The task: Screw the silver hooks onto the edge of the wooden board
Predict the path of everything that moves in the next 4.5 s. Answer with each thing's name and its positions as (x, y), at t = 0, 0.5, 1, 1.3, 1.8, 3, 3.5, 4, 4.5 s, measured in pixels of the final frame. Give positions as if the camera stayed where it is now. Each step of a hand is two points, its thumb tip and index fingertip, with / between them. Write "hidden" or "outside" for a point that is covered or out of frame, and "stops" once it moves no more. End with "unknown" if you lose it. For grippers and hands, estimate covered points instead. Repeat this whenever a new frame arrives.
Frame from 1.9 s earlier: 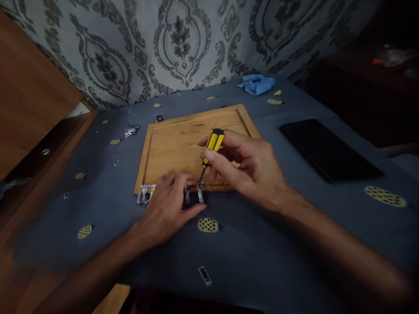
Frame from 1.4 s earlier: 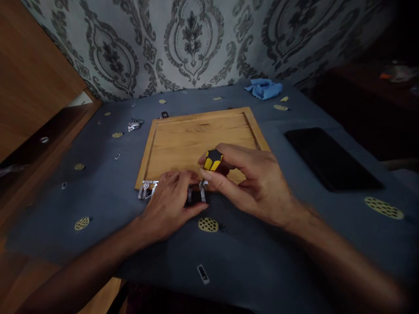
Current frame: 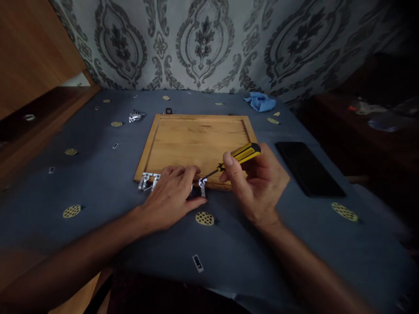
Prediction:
yellow and black screwdriver: (232, 160) (229, 163) (224, 159) (221, 157) (220, 154) (225, 156) (216, 152) (257, 141) (240, 151)
right hand: (223, 156)/(234, 169) (215, 160)/(227, 172) (212, 166)/(212, 166) (204, 161)/(212, 164) (205, 155)/(219, 168) (212, 157)/(216, 164) (202, 159)/(206, 161) (255, 126)/(250, 134) (235, 141)/(239, 145)

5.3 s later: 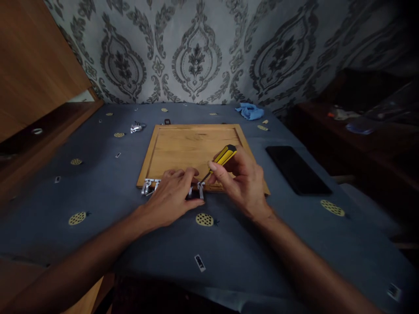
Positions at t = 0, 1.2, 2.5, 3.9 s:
yellow and black screwdriver: (220, 161) (212, 159) (219, 157) (203, 169)
left hand: (202, 200)/(199, 180) (202, 199)/(199, 179) (133, 159)/(128, 153) (110, 155)/(105, 150)
right hand: (207, 163)/(221, 168) (200, 162)/(206, 169) (217, 149)/(215, 150) (298, 235)/(286, 214)

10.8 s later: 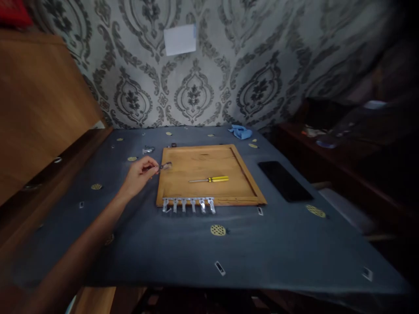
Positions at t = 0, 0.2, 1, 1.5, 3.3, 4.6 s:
silver metal hook: (165, 166) (206, 200) (228, 206) (223, 205) stops
left hand: (158, 168)/(158, 169) (198, 194)/(199, 195) (219, 200)/(226, 189) (222, 215)/(226, 192) (221, 213)/(221, 192) (221, 215)/(222, 184)

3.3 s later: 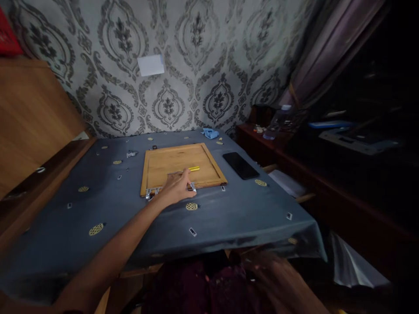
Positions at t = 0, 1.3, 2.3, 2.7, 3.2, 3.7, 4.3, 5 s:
yellow and black screwdriver: (192, 169) (192, 169) (192, 169) (192, 169) (192, 169) (192, 169) (188, 171) (201, 166)
right hand: (245, 259)/(248, 265) (198, 188)/(191, 184) (202, 185)/(195, 183) (203, 186)/(195, 184) (204, 181)/(198, 179) (172, 160)/(172, 163) (197, 171)/(195, 171) unknown

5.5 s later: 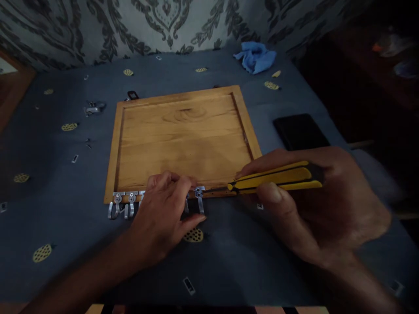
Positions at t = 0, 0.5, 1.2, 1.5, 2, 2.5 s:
yellow and black screwdriver: (268, 180) (249, 183) (244, 184) (246, 183) (246, 181) (251, 184)
right hand: (249, 184)/(246, 174) (238, 184)/(239, 188) (246, 183)/(243, 190) (249, 185)/(249, 187) (245, 181)/(251, 187) (251, 181)/(255, 190)

